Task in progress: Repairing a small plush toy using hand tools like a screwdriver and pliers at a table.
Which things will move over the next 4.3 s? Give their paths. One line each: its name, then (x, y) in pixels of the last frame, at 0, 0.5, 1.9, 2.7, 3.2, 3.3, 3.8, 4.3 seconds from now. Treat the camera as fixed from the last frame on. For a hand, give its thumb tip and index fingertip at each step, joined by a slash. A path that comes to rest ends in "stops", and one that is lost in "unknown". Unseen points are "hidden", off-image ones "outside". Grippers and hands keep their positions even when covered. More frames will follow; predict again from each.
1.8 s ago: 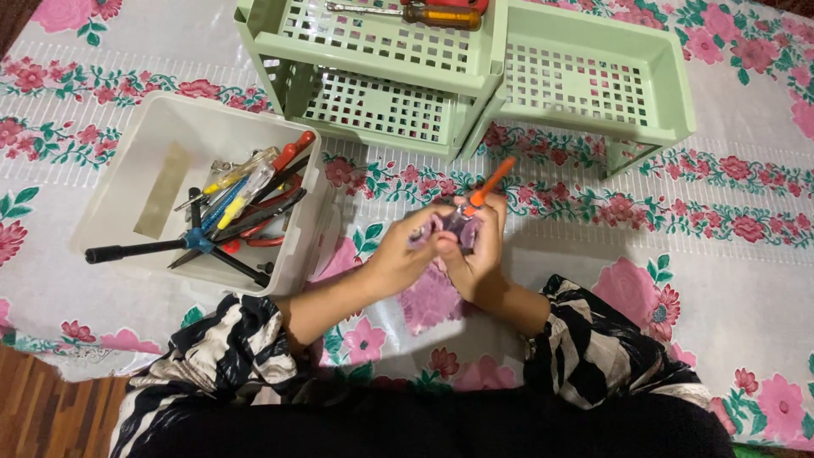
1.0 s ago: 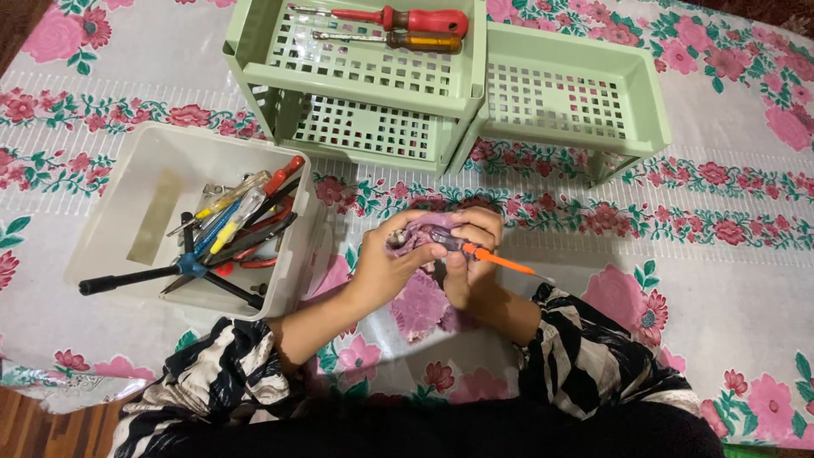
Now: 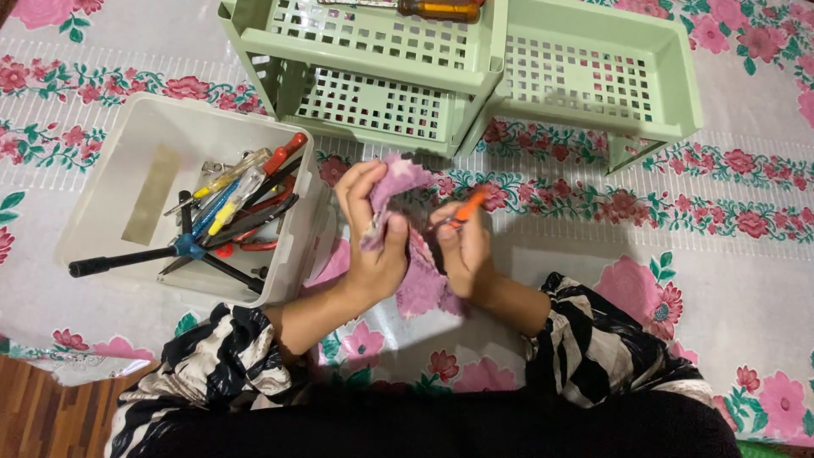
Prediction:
pink-purple cloth rag: (410, 242) (419, 257) (473, 315) (446, 269) (443, 284) (452, 282) (442, 260) (445, 261)
orange tester screwdriver: (463, 212) (411, 228) hidden (441, 241) (438, 257) (438, 260) (437, 229) (437, 230)
left hand: (403, 211)/(380, 170) (423, 226)/(422, 213) (499, 269)/(503, 249) (436, 260)/(460, 228) (465, 293)/(447, 250) (474, 302)/(464, 243) (438, 245)/(451, 206) (446, 243)/(448, 212)
right hand: (447, 227)/(441, 215) (446, 228)/(421, 248) (457, 245)/(435, 238) (445, 220)/(430, 230) (435, 240)/(430, 222) (446, 247)/(443, 224) (450, 218)/(433, 212) (448, 219)/(433, 217)

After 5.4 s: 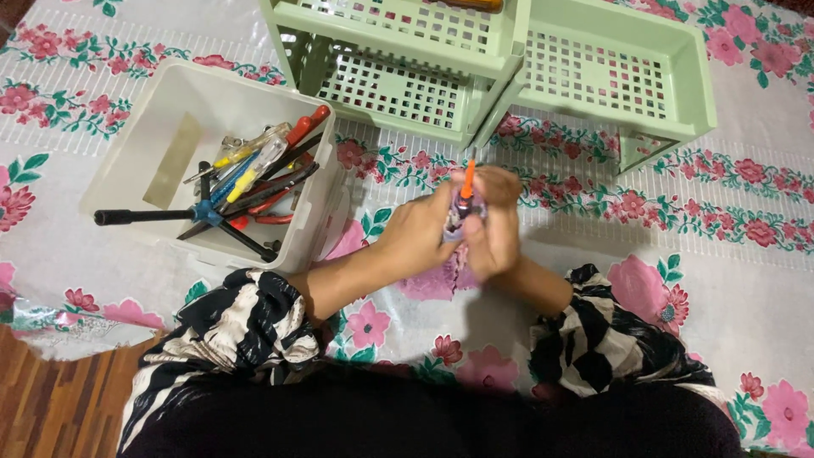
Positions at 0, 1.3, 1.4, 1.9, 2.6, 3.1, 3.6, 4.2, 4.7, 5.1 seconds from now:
pink-purple cloth rag: (448, 254) (462, 252) (462, 253) (461, 251) (464, 253) (463, 254) (472, 247) (461, 243) (438, 290) (438, 290)
orange tester screwdriver: (466, 193) (428, 6) (433, 5) (444, 6) (456, 8) hidden hidden (491, 7) stops
yellow screwdriver with clear handle: (251, 173) (251, 173) (251, 173) (251, 173) (251, 173) (251, 173) (251, 173) (251, 173) (216, 176) (225, 174)
left hand: (459, 227)/(455, 182) (453, 264)/(459, 219) (450, 264)/(458, 220) (459, 265)/(455, 222) (458, 266)/(454, 224) (455, 265)/(455, 223) (455, 261)/(455, 222) (447, 258)/(452, 224) (459, 257)/(456, 239) (463, 248)/(463, 234)
right hand: (470, 216)/(474, 179) (424, 25)/(444, 6) (432, 21)/(448, 6) (446, 17)/(467, 2) (500, 11)/(506, 5) (466, 18)/(480, 23) (319, 91)/(324, 61) (260, 176)/(254, 166) (221, 181)/(217, 148) (238, 173)/(216, 142)

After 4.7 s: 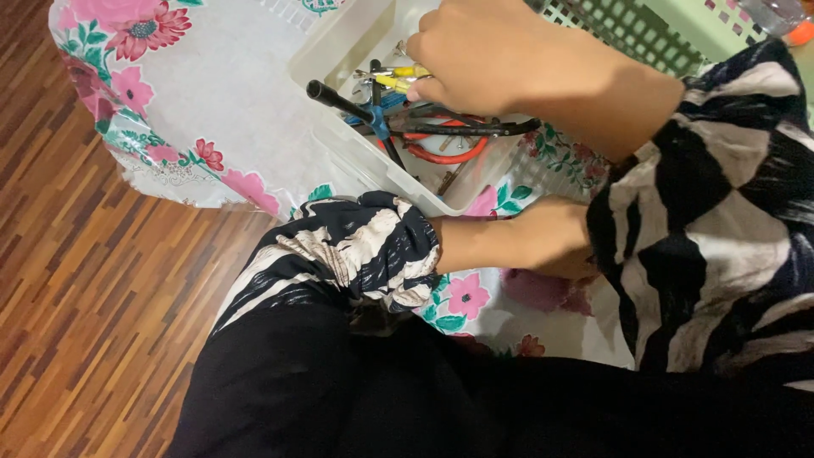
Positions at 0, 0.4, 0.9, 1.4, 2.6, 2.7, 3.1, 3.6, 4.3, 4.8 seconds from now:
pink-purple cloth rag: (549, 290) (550, 290) (560, 291) (635, 238) (627, 208) (654, 218) (662, 249) (667, 258) (645, 240) (651, 259)
yellow screwdriver with amber translucent handle: (420, 71) (414, 73) (412, 68) (791, 144) (690, 235) (656, 241) (616, 224) (619, 231) (618, 205) (628, 217)
yellow screwdriver with clear handle: (412, 87) (416, 87) (428, 80) (801, 138) (705, 232) stops
left hand: (591, 269)/(593, 250) (601, 262)/(604, 248) (598, 273)/(615, 254) (635, 241)/(657, 217) (644, 190)/(627, 139) (675, 221)/(667, 162) (676, 228)/(696, 215) (667, 249)/(713, 221) (667, 215)/(650, 210) (650, 271)/(691, 237)
right hand: (418, 95)/(427, 56) (432, 92)/(424, 48) (439, 79)/(437, 46) (796, 178)/outside (694, 238)/(697, 229) (674, 246)/(669, 233) (635, 251)/(644, 246) (640, 252)/(651, 249) (627, 262)/(659, 251) (649, 252)/(656, 239)

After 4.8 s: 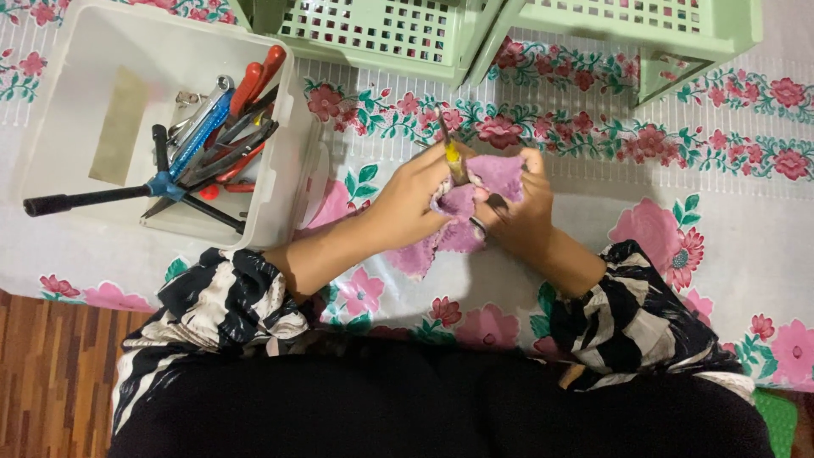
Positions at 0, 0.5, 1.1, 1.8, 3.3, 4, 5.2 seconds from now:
pink-purple cloth rag: (460, 204) (452, 210) (454, 226) (439, 213) (451, 179) (433, 167) (442, 185)
yellow screwdriver with amber translucent handle: (455, 163) (467, 147) (500, 205) (504, 220) (470, 185) (462, 189) (464, 190)
left hand: (469, 213)/(479, 168) (457, 188)/(456, 169) (473, 218)/(457, 194) (462, 167)/(438, 181) (456, 203)/(456, 134) (429, 137)/(433, 136) (436, 140)/(441, 156)
right hand: (479, 190)/(474, 177) (481, 204)/(519, 179) (479, 216)/(485, 186) (482, 218)/(493, 201) (476, 197)/(474, 185) stops

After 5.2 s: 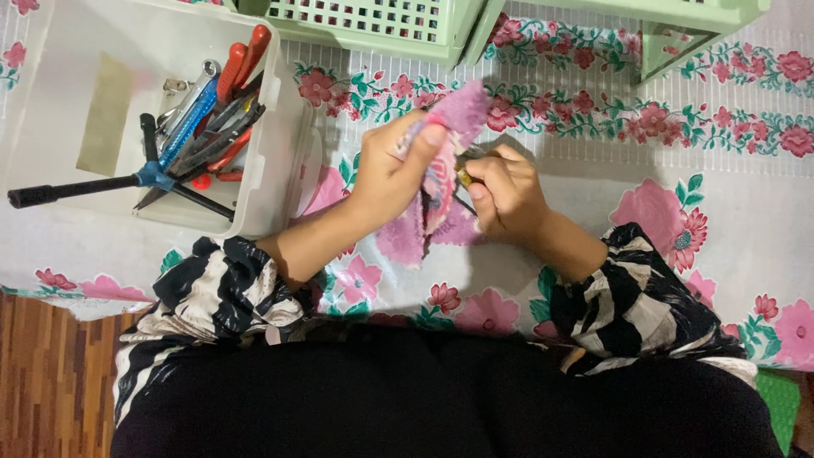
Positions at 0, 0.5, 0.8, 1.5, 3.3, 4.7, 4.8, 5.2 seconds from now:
pink-purple cloth rag: (439, 172) (438, 185) (434, 180) (432, 176) (426, 172) (419, 159) (413, 147) (410, 141)
left hand: (432, 125)/(438, 141) (431, 129)/(434, 162) (412, 115)/(417, 159) (404, 103)/(409, 157) (403, 96)/(421, 150) (371, 96)/(414, 128) (354, 94)/(396, 97) (353, 91)/(381, 73)

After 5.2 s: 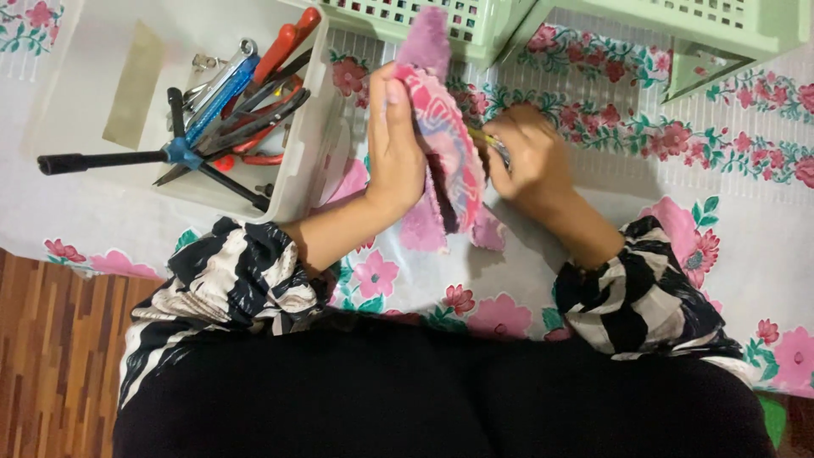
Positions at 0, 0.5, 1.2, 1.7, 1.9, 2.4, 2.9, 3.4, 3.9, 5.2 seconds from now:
pink-purple cloth rag: (441, 140) (480, 180) (503, 169) (479, 181) (478, 179) (478, 177) (482, 177) (473, 172) (479, 177) (467, 170)
yellow screwdriver with clear handle: (490, 141) (507, 154) (533, 135) hidden hidden hidden hidden hidden hidden (481, 161)
left hand: (393, 87)/(418, 71) (508, 155)/(522, 110) (486, 166)/(504, 96) (489, 140)/(492, 127) (487, 137)/(489, 129) (486, 124)/(487, 124) (499, 147)/(497, 135) (474, 112)/(480, 113) (490, 132)/(496, 117) (451, 97)/(466, 98)
right hand: (489, 145)/(491, 128) (496, 160)/(504, 150) (533, 140)/(529, 130) (514, 157)/(507, 126) (511, 160)/(500, 132) (501, 167)/(497, 135) (503, 159)/(501, 139) (500, 156)/(494, 144) (505, 164)/(500, 146) (490, 169)/(493, 158)

